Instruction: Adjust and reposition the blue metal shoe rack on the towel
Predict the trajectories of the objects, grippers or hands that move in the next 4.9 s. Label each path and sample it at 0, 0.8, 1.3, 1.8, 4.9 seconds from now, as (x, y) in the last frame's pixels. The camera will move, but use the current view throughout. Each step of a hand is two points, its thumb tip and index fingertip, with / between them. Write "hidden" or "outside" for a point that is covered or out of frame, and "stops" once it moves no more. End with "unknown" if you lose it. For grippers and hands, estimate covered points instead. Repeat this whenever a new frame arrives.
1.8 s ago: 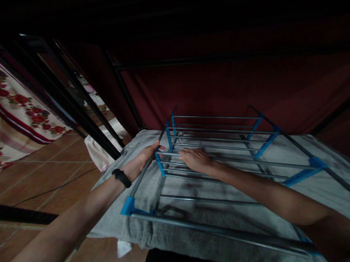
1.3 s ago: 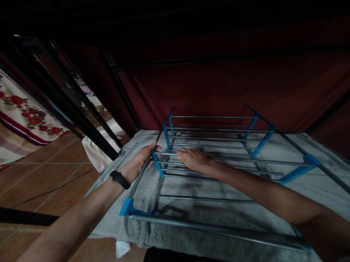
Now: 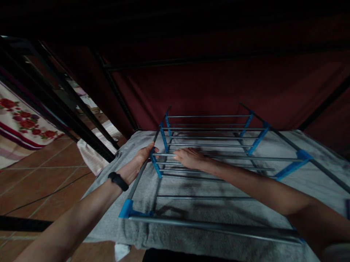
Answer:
metal shoe rack with blue connectors: (219, 162) (209, 160) (218, 152) (215, 154) (212, 161)
right hand: (175, 158)/(176, 160) (262, 131)/(253, 125) (312, 150)/(297, 153) (287, 172)/(275, 166) (284, 171)/(284, 173)

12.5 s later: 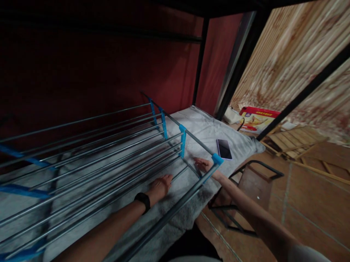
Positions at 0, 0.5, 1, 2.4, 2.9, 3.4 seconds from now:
metal shoe rack with blue connectors: (120, 166) (122, 167) (120, 167) (122, 179) (121, 176) (122, 173)
left hand: (169, 186)/(171, 186) (171, 187)/(173, 187) (165, 190)/(170, 185) (169, 223)/(177, 206) (177, 214)/(183, 199) (178, 206)/(187, 192)
right hand: (197, 164)/(196, 163) (199, 171)/(198, 170) (209, 186)/(207, 183) (196, 194)/(193, 193) (195, 193)/(190, 192) (194, 191)/(191, 193)

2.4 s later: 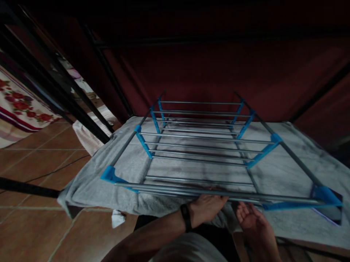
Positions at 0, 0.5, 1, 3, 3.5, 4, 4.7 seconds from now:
metal shoe rack with blue connectors: (201, 148) (201, 146) (202, 145) (197, 154) (196, 151) (197, 149) (198, 148)
left hand: (219, 203)/(231, 199) (229, 204)/(238, 199) (231, 199)/(246, 197) (201, 206)/(204, 204) (197, 211)/(203, 205) (128, 198)/(126, 191) (138, 189)/(138, 183)
right hand: (253, 208)/(248, 205) (258, 204)/(250, 200) (258, 201)/(250, 202) (200, 204)/(191, 196) (174, 194)/(172, 192) unknown

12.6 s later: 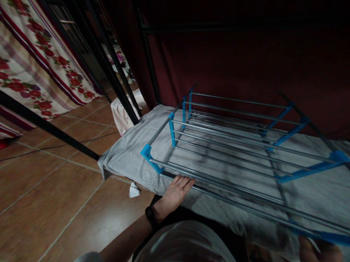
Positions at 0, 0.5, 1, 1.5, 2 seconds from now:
metal shoe rack with blue connectors: (225, 148) (219, 143) (221, 143) (226, 148) (226, 148)

